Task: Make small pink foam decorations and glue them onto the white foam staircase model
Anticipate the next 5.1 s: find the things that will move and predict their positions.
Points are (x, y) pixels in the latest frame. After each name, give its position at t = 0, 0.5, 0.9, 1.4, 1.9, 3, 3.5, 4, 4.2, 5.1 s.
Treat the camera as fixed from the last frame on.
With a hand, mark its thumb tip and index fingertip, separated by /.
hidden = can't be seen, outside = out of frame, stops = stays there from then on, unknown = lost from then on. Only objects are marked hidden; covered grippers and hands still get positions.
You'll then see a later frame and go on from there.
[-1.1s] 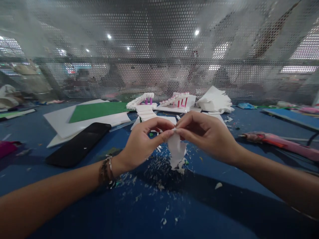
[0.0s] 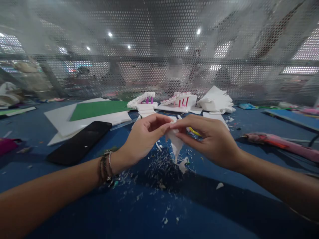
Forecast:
white foam strip (flower decoration): (176, 141) (181, 145) (180, 149) (180, 146) (181, 145) (180, 145) (177, 143) (178, 136) (177, 140) (177, 135)
left hand: (169, 126)/(169, 126) (172, 131)/(171, 129) (174, 136)/(172, 133) (174, 135)/(173, 131) (170, 133)/(170, 122) (173, 136)/(174, 132) (170, 131)/(173, 130) (169, 129)/(168, 128) (169, 127)/(169, 129) (171, 133)/(172, 130)
right hand: (174, 135)/(166, 131) (174, 131)/(172, 133) (173, 134)/(174, 135) (173, 132)/(178, 135) (172, 132)/(173, 132) (174, 132)/(178, 133) (171, 135)/(174, 124) (173, 132)/(171, 125) (172, 137)/(168, 131) (175, 131)/(176, 134)

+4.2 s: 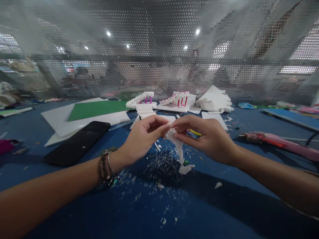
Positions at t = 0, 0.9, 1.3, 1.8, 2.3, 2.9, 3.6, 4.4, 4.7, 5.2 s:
white foam strip (flower decoration): (175, 139) (176, 135) (178, 136) (175, 135) (182, 141) (176, 140) (178, 138) (182, 142) (179, 139) (178, 138)
left hand: (168, 127)/(167, 129) (170, 132)/(171, 130) (171, 133)/(173, 129) (169, 132)/(166, 125) (171, 134)/(172, 129) (168, 132)/(171, 129) (170, 132)/(174, 132) (172, 135)/(177, 133) (169, 133)/(173, 128) (168, 134)/(170, 130)
right hand: (171, 136)/(166, 131) (173, 131)/(175, 133) (173, 131)/(175, 131) (172, 132)/(171, 132) (172, 133)/(173, 134) (170, 136)/(171, 129) (173, 134)/(169, 136) (172, 133)/(175, 135) (172, 133)/(173, 130) (172, 133)/(175, 129)

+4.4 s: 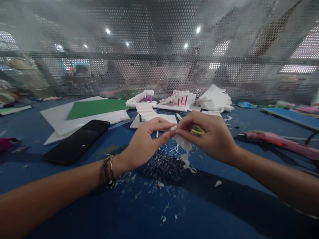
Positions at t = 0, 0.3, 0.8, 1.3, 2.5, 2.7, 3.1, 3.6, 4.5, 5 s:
white foam strip (flower decoration): (182, 141) (179, 138) (178, 136) (178, 138) (176, 134) (176, 134) (177, 134) (177, 135) (176, 134) (176, 129)
left hand: (171, 134)/(176, 131) (169, 131)/(172, 127) (168, 132)/(170, 129) (173, 132)/(174, 127) (167, 127)/(165, 124) (167, 126)/(165, 123) (168, 128)/(168, 126) (170, 129)/(170, 129) (170, 127)/(176, 128) (173, 135)/(183, 128)

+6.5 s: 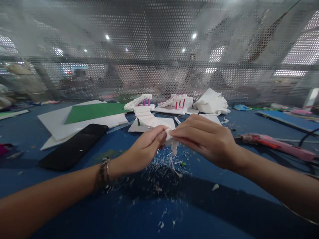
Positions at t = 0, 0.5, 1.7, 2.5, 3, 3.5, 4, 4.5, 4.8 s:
white foam strip (flower decoration): (171, 138) (170, 138) (171, 144) (170, 141) (171, 151) (174, 165) (174, 165) (173, 161) (173, 161)
left hand: (164, 133)/(170, 142) (164, 133)/(171, 135) (162, 138)/(171, 142) (164, 144)/(172, 125) (166, 145)/(169, 133) (170, 156)/(169, 165) (171, 157)/(174, 160) stops
right hand: (174, 141)/(166, 140) (171, 136)/(171, 138) (167, 140)/(162, 134) (166, 142)/(167, 133) (166, 143)/(165, 144) (169, 154)/(170, 157) (170, 157)/(170, 158) (173, 163)/(169, 160) (174, 163)/(169, 160)

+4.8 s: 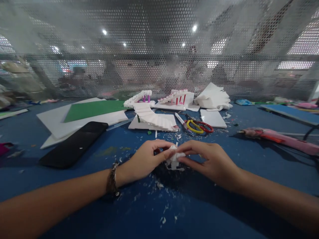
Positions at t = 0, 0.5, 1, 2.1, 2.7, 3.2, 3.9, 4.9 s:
left hand: (171, 151)/(174, 156) (172, 151)/(180, 150) (172, 153)/(178, 149) (172, 152)/(177, 150) (176, 158)/(183, 152) (170, 155)/(181, 148) (170, 154)/(175, 148) (174, 159)/(181, 155)
right hand: (175, 159)/(171, 157) (176, 155)/(174, 156) (176, 153)/(177, 157) (178, 150)/(179, 154) (175, 154)/(180, 159) (179, 151)/(179, 154) (176, 154)/(177, 157) (175, 155)/(179, 160)

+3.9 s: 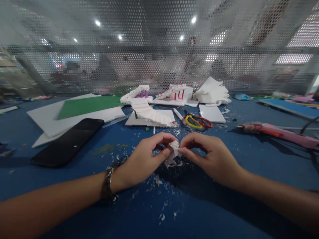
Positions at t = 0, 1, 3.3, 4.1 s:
white foam strip (flower decoration): (173, 151) (175, 156) (160, 156) (159, 155)
pink hot glue gun: (267, 129) (267, 129) hidden (191, 129)
left hand: (169, 150)/(174, 144) (173, 156)/(180, 151) (154, 164)/(155, 166) (153, 166)/(155, 167)

